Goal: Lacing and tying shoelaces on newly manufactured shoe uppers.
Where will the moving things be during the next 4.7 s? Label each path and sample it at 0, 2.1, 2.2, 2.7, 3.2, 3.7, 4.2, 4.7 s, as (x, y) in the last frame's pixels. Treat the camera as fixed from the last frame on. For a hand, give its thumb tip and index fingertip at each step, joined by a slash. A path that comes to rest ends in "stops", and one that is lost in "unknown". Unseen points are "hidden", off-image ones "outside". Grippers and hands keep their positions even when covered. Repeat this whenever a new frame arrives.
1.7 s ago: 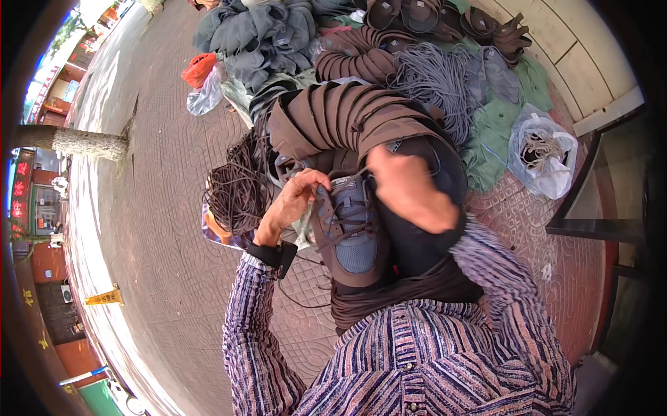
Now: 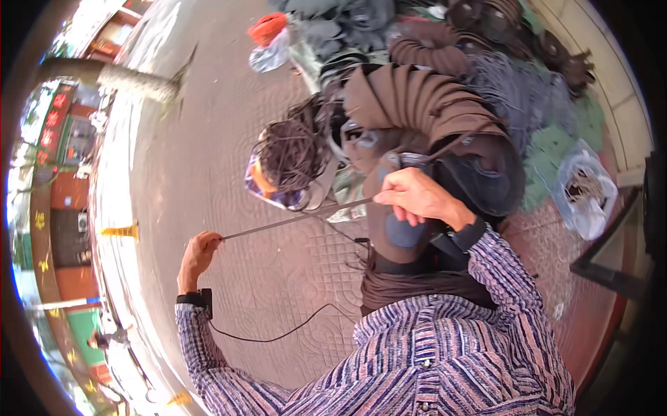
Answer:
brown and blue-gray shoe upper: (399, 213) (407, 213) (404, 214) (405, 205) (394, 205) (394, 201) (402, 204) (402, 205)
brown shoelace: (333, 209) (396, 202) (396, 203) (426, 185) (457, 187) (455, 199) (412, 197) (410, 198)
left hand: (219, 243)/(222, 240) (388, 204)/(388, 211) (388, 206)/(390, 212) (368, 201)/(372, 208) (371, 212)/(374, 177) (364, 186)/(372, 187) (387, 204)/(388, 190) (392, 206)/(389, 199)
right hand: (375, 199)/(386, 207) (410, 198)/(398, 197) (405, 201)/(398, 202) (527, 143)/(524, 144) (593, 181)/(592, 175) (610, 196)/(607, 191) (431, 188)/(428, 176) (431, 193)/(433, 188)

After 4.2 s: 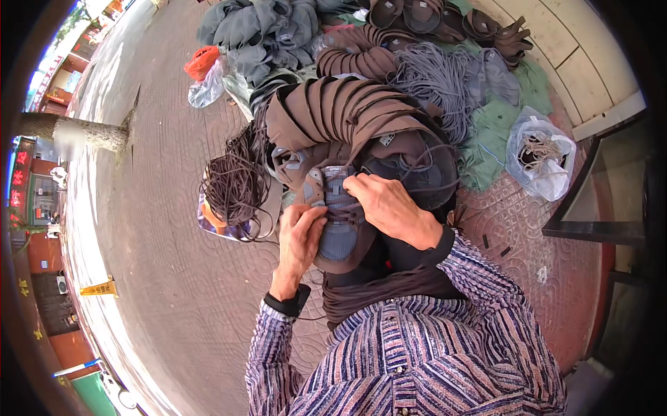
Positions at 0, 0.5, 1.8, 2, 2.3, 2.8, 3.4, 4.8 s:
brown shoelace: (343, 210) (344, 211) (349, 209) (370, 200) (355, 203) (353, 204) (351, 202) (334, 199)
left hand: (324, 220)/(322, 207) (330, 221)/(324, 215) (321, 227)/(326, 226) (307, 233)/(317, 232) (295, 199)/(310, 206) (342, 202)/(340, 202) (345, 202)/(353, 202) (308, 203)/(308, 205)
right hand: (361, 197)/(355, 186) (364, 201)/(364, 196) (363, 182)/(362, 184) (402, 163)/(401, 166) (386, 160)/(386, 163) (368, 210)/(373, 209) stops

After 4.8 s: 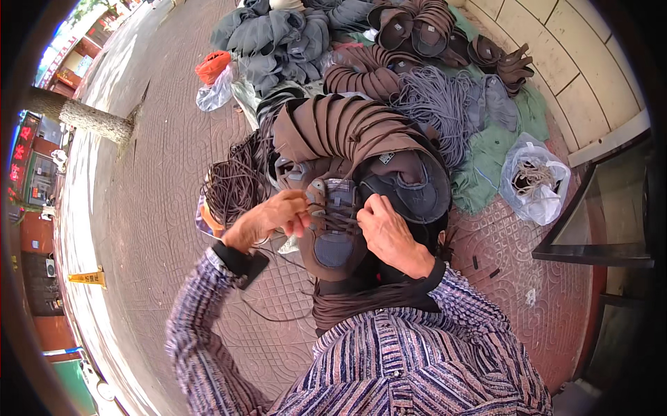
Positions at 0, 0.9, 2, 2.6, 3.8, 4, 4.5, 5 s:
brown shoelace: (329, 213) (288, 211) (324, 217) (322, 219) (335, 220) (339, 195) (328, 200) (370, 186)
left hand: (305, 214)/(305, 217) (151, 204)/(149, 204) (310, 211)/(307, 209) (313, 214)/(309, 225) (316, 220)/(314, 230) (277, 208)/(287, 202) (275, 218)/(277, 203) (287, 221)/(286, 211)
right hand: (363, 226)/(365, 223) (353, 228)/(353, 221) (335, 201)/(333, 194) (328, 212)/(320, 211) (351, 194)/(353, 183) (397, 154)/(401, 155) (373, 156)/(365, 150) (503, 130)/(497, 129)

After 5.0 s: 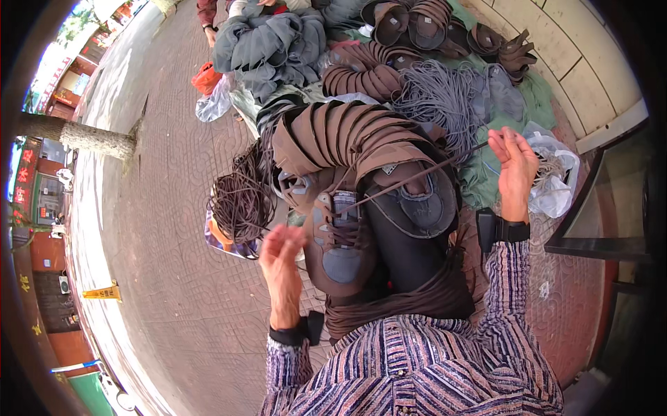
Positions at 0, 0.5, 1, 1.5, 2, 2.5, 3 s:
brown shoelace: (375, 196) (376, 199) (381, 202) (332, 211) (338, 230) stops
left hand: (294, 237)/(293, 225) (300, 223)/(312, 229) (333, 217)/(343, 209) (240, 180)/(252, 187) (328, 219)/(326, 214) (333, 220)/(331, 217) (333, 214)/(337, 204)
right hand: (509, 129)/(503, 127) (512, 135)/(505, 135) (536, 120)/(526, 109) (371, 175)/(364, 171) (357, 214)/(354, 211) stops

